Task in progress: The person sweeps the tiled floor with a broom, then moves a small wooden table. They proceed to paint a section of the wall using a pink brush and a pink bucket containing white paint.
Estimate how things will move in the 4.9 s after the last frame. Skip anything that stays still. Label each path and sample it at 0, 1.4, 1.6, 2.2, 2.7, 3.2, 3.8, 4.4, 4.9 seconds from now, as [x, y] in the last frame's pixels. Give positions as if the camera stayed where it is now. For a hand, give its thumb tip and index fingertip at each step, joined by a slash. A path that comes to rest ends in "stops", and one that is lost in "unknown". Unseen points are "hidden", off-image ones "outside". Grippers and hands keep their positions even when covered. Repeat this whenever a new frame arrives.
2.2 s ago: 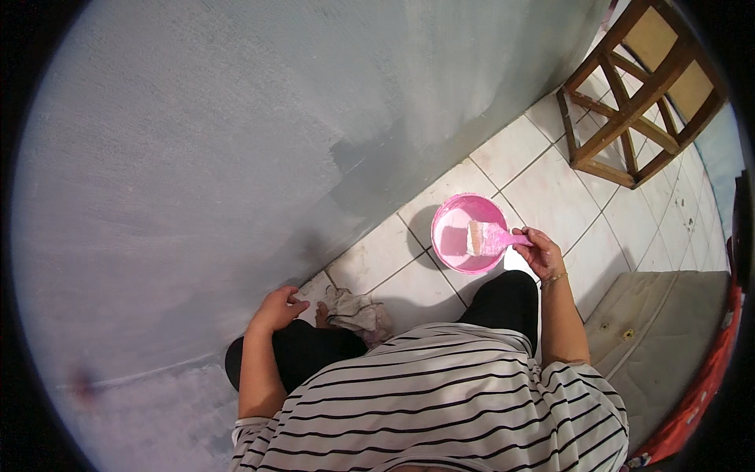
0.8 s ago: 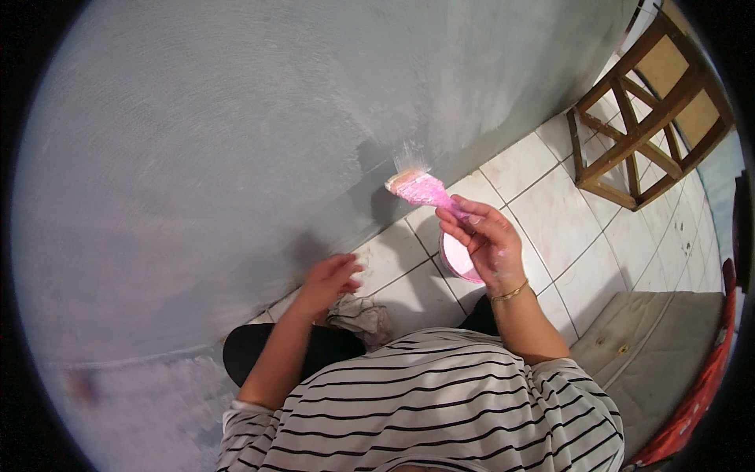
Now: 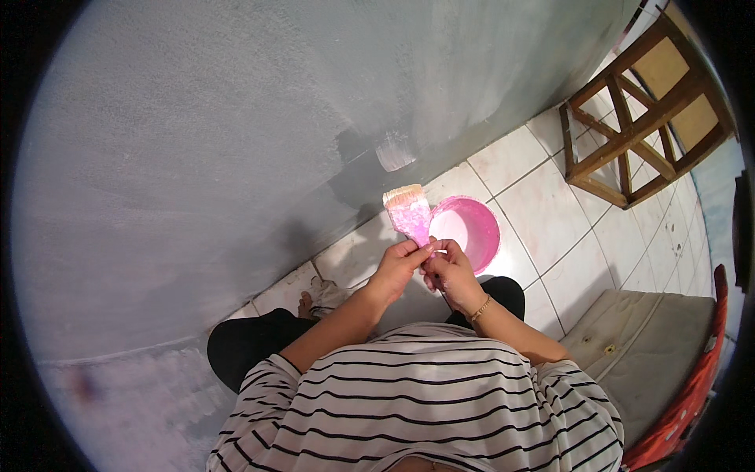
pink paintbrush: [410, 217] [431, 184] [436, 197] [432, 122] [421, 178] [419, 142] [450, 38] [434, 159] [403, 128]
left hand: [430, 248]/[435, 253] [481, 280]/[478, 261] [422, 311]/[418, 290] [349, 289]/[339, 266] [346, 286]/[338, 269] [344, 288]/[336, 270] [342, 280]/[333, 264] [346, 275]/[336, 259] [339, 278]/[330, 260]
right hand: [430, 264]/[433, 251] [439, 199]/[442, 198] [452, 217]/[454, 217] [454, 168]/[457, 158] [433, 193]/[440, 196] [432, 176]/[436, 167] [491, 108]/[491, 102] [450, 175]/[463, 181] [421, 174]/[427, 146]

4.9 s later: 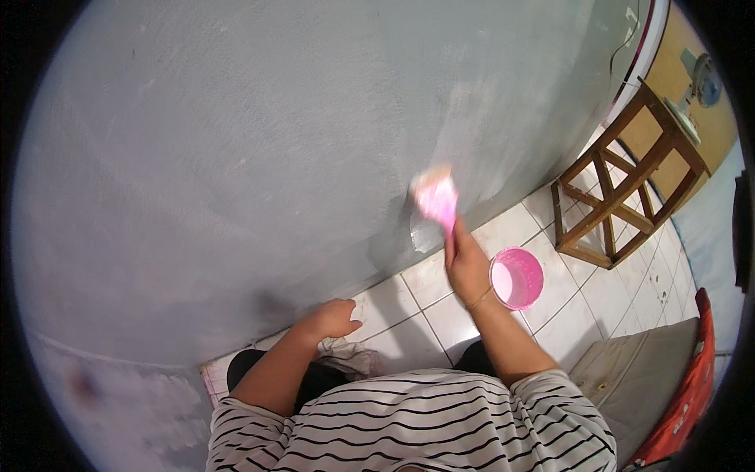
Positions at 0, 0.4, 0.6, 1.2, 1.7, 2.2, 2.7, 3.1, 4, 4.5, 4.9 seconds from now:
pink paintbrush: [438, 198] [427, 243] [441, 184] [404, 262] [399, 270] [394, 248] [393, 280] [400, 288] [398, 256] [439, 255] [515, 280]
left hand: [360, 325]/[351, 309] [359, 323]/[351, 306] [353, 328]/[344, 312] [356, 334]/[348, 315] [354, 339]/[346, 323] [355, 340]/[347, 323] [355, 339]/[345, 329] [355, 342]/[345, 332] [353, 341]/[346, 327] [350, 337]/[344, 323] [351, 333]/[345, 320]
right hand: [449, 236]/[455, 214] [440, 254]/[444, 250] [461, 236]/[468, 210] [417, 276]/[419, 268] [414, 295]/[417, 276] [419, 283]/[420, 266] [409, 290]/[406, 284] [416, 299]/[415, 292] [420, 285]/[423, 281] [473, 280]/[471, 266] [531, 280]/[534, 281]

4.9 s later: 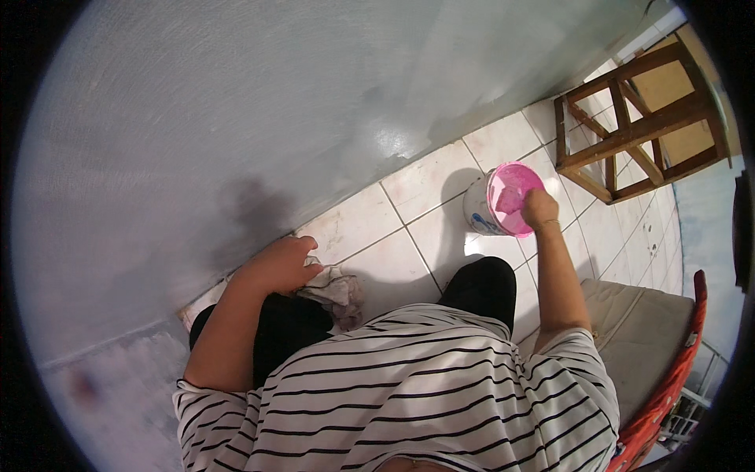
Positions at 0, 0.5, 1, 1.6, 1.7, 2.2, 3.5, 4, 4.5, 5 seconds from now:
pink paintbrush: [511, 199] [520, 200] [528, 218] [528, 214] [524, 218] [525, 217] [451, 192] [394, 170] [401, 174] [456, 146]
right hand: [529, 202]/[531, 203] [542, 211]/[542, 208] [544, 247]/[545, 235] [536, 247]/[539, 239] [536, 247]/[539, 240] [535, 245]/[538, 242] [461, 217]/[463, 219] [412, 198]/[416, 200] [408, 188]/[416, 195] [457, 162]/[462, 164]

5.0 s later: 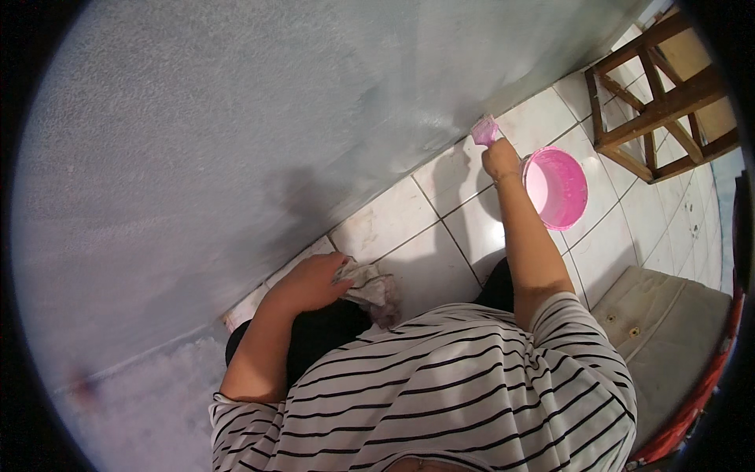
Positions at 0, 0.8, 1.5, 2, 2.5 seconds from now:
pink paintbrush: [486, 132] [495, 120] [466, 128] [502, 114] [534, 122]
right hand: [489, 149]/[494, 151] [493, 147]/[493, 142] [472, 169]/[476, 161] [499, 125]/[504, 128] [557, 129]/[551, 125]

